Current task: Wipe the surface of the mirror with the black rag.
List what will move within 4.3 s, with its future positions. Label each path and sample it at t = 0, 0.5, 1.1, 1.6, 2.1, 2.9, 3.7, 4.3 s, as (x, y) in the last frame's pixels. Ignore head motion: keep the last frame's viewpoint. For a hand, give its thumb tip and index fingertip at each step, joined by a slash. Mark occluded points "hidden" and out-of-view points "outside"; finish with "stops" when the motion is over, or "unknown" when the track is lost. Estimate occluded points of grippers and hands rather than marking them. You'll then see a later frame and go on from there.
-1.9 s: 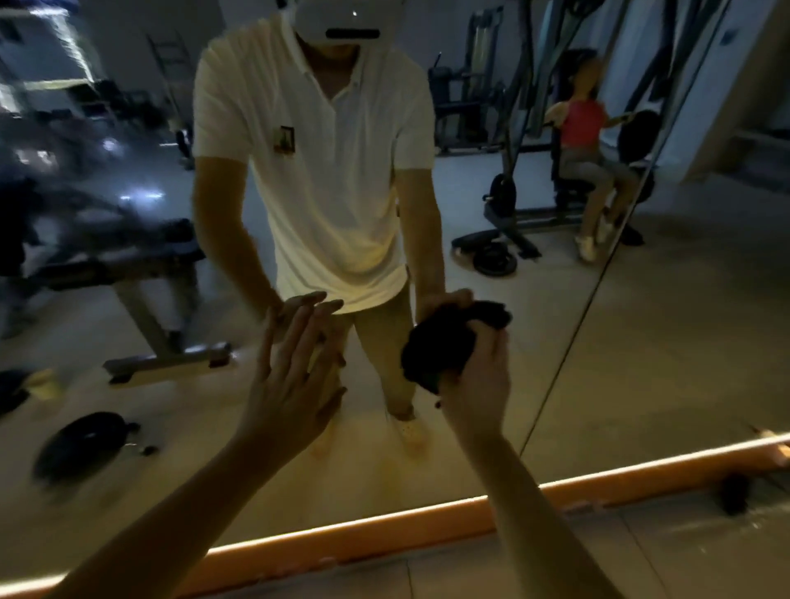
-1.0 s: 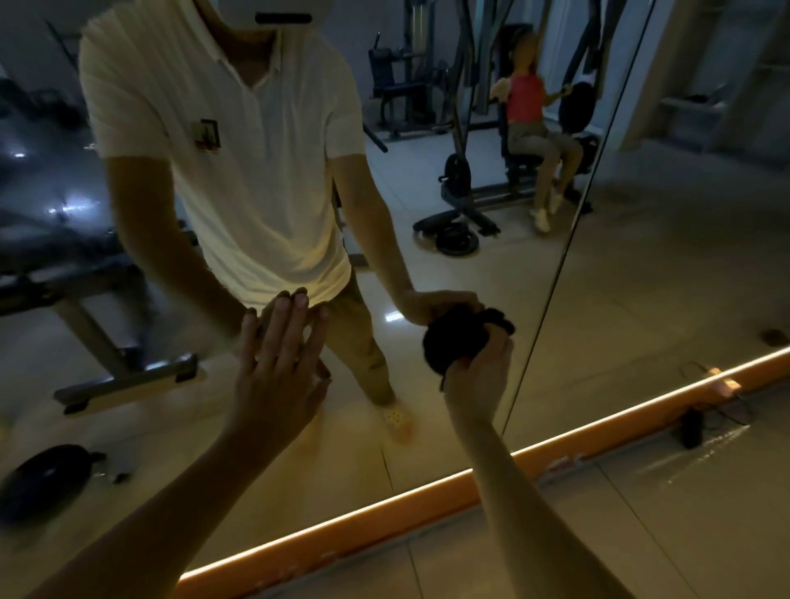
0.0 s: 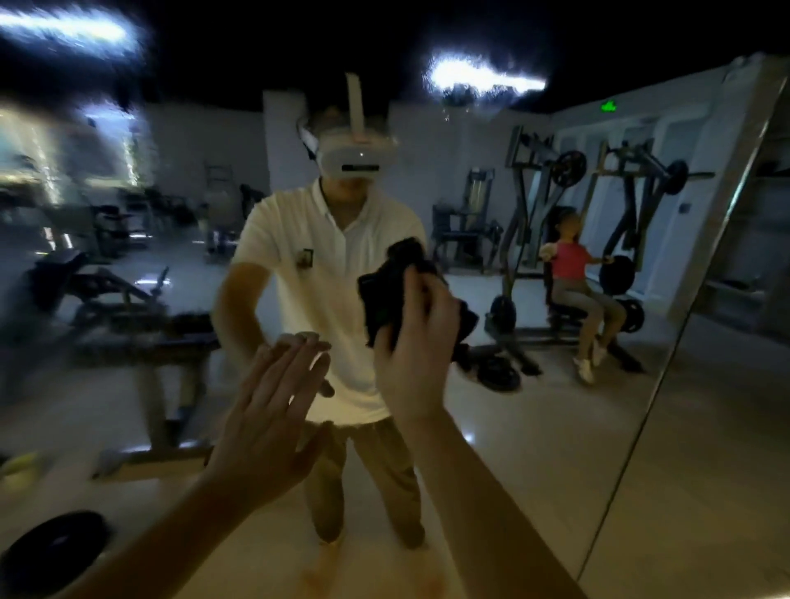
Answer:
black rag: (410, 300) (533, 155) (419, 49) outside (448, 65) (270, 213) (302, 255) (509, 276)
left hand: (330, 417)/(324, 349) (292, 229)/(265, 161) (278, 182)/(221, 84) (232, 162)/(197, 83) (262, 183)/(182, 85) (203, 258)/(156, 184) (226, 262)/(201, 199) (274, 320)/(222, 251)
right hand: (393, 319)/(411, 268) (534, 188)/(563, 124) (381, 79)/outside outside (414, 93)/(444, 10) (241, 235)/(231, 169) (260, 279)/(270, 210) (493, 281)/(541, 257)

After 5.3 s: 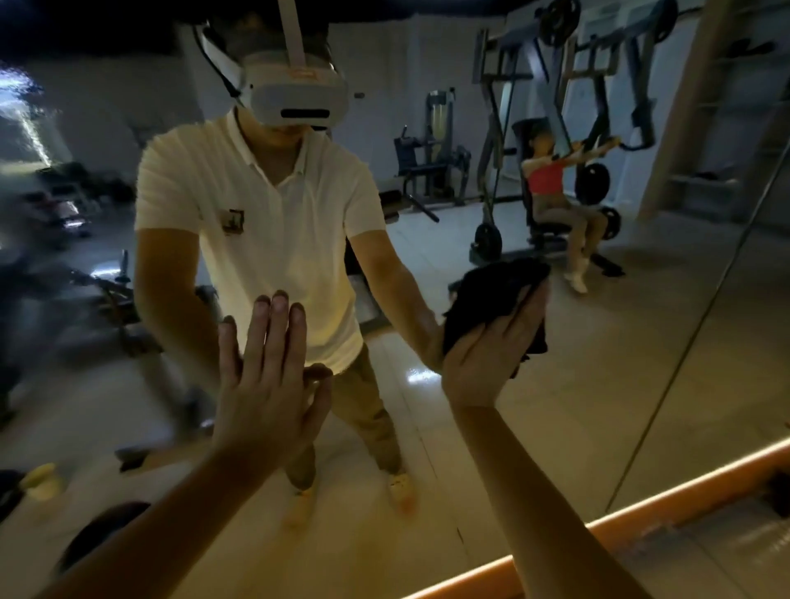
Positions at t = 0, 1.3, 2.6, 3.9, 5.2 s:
black rag: (496, 309) (350, 415) (451, 427) (220, 419) (83, 335)
left hand: (326, 368)/(292, 303) (294, 449)/(287, 388) (308, 462)/(310, 402) (79, 446)/(30, 372) (49, 377)/outside
right hand: (490, 312)/(532, 285) (335, 428)/(351, 389) (448, 442)/(459, 426) (219, 432)/(208, 380) (57, 375)/(24, 303)

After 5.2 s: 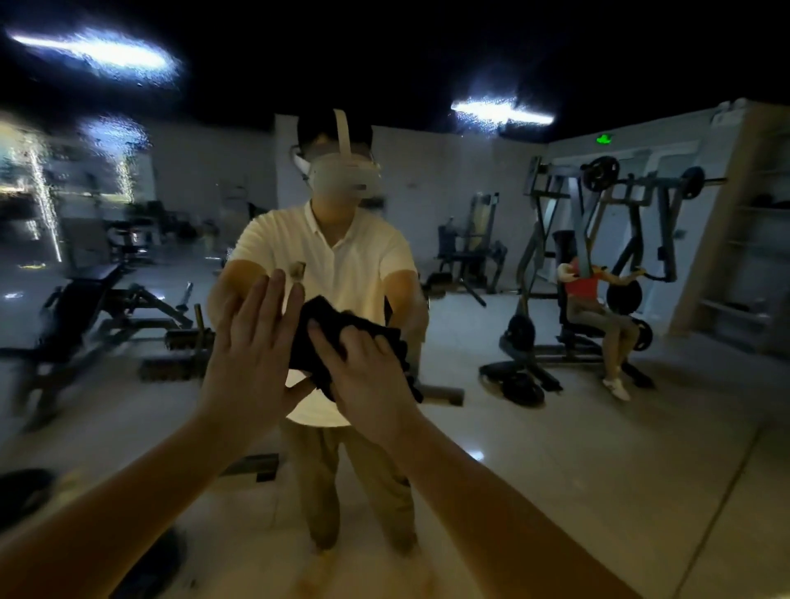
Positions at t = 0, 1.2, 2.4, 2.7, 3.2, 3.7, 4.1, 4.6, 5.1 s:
black rag: (348, 346) (536, 208) (373, 136) (565, 86) (348, 45) (412, 17) (240, 93) (359, 93) (329, 233)
left hand: (325, 370)/(290, 286) (338, 230)/(287, 140) (309, 163)/(251, 70) (322, 155)/(258, 48) (277, 144)/(206, 26) (265, 146)/(169, 11) (192, 189)/(115, 108) (233, 224)/(131, 114) (223, 285)/(130, 210)
right hand: (328, 369)/(321, 319) (524, 214)/(577, 172) (349, 133)/(365, 75) (559, 75)/(594, 36) (332, 74)/outside (373, 34)/outside (217, 124)/(201, 62) (310, 110)/(340, 55) (311, 265)/(294, 210)

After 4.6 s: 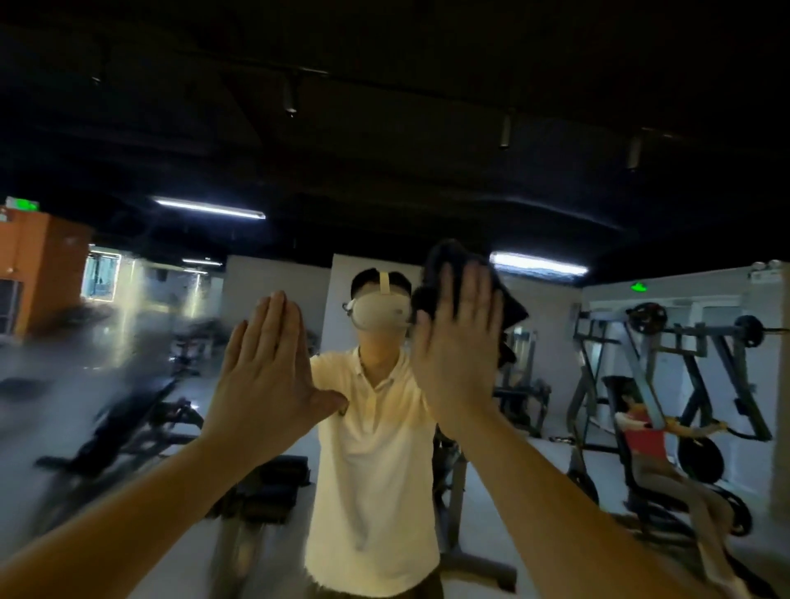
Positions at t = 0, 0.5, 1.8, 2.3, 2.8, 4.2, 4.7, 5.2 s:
black rag: (467, 299) (427, 408) (458, 502) (373, 593) outside outside (291, 423) (252, 448)
left hand: (344, 395)/(287, 306) (325, 453)/(263, 378) (309, 571)/(269, 477) outside/(238, 562) outside/(235, 582) outside/(165, 596) (148, 545)/(119, 458) (134, 506)/(123, 430)
right hand: (426, 309)/(452, 271) (407, 438)/(399, 386) (425, 525)/(444, 467) outside/(350, 567) outside outside (266, 452)/(286, 399) (243, 483)/(224, 429)

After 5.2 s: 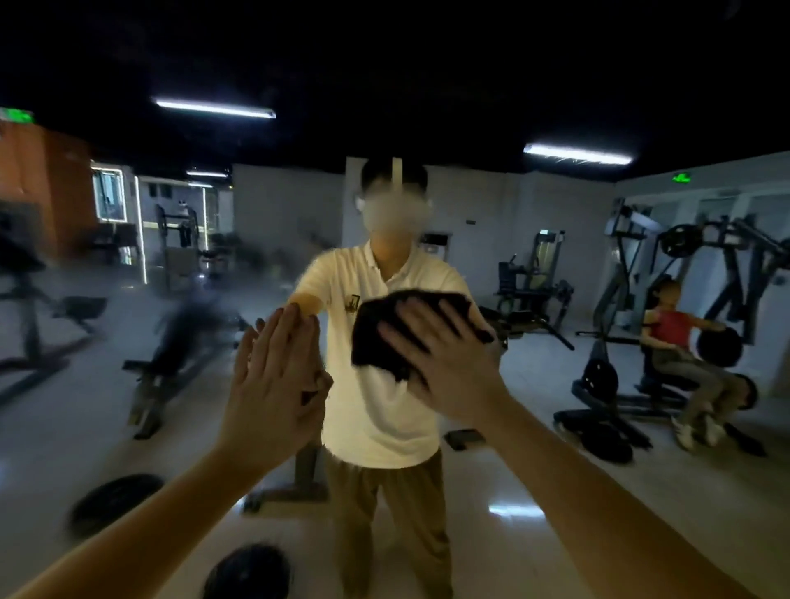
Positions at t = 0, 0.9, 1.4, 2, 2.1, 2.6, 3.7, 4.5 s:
black rag: (413, 331) (542, 150) (401, 166) (262, 198) (250, 256) (462, 194) (342, 429) (384, 480)
left hand: (325, 379)/(305, 317) (338, 260)/(280, 180) (285, 269)/(217, 194) (206, 260)/(176, 202) (189, 282)/(171, 222) (285, 326)/(218, 236) (303, 423)/(246, 359) (341, 487)/(273, 439)
right hand: (408, 360)/(388, 315) (503, 163)/(543, 115) (385, 205)/(381, 141) (238, 234)/(233, 180) (234, 289)/(221, 243) (428, 219)/(456, 169) (337, 460)/(313, 424) (380, 506)/(354, 481)

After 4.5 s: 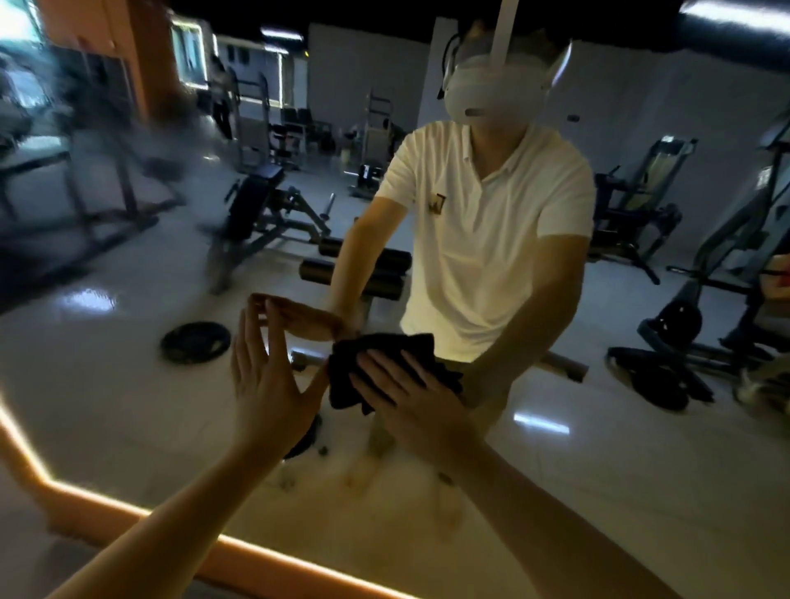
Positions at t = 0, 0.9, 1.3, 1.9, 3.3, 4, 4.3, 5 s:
black rag: (389, 371) (317, 233) (303, 409) (237, 157) outside outside outside outside
left hand: (338, 367)/(270, 304) (209, 306)/(141, 254) (183, 336)/(141, 271) (132, 277)/(95, 214) (110, 29)/outside outside outside outside
right hand: (381, 394)/(356, 365) (297, 272)/(283, 212) (305, 437)/(271, 418) (212, 193)/(193, 123) outside outside outside outside

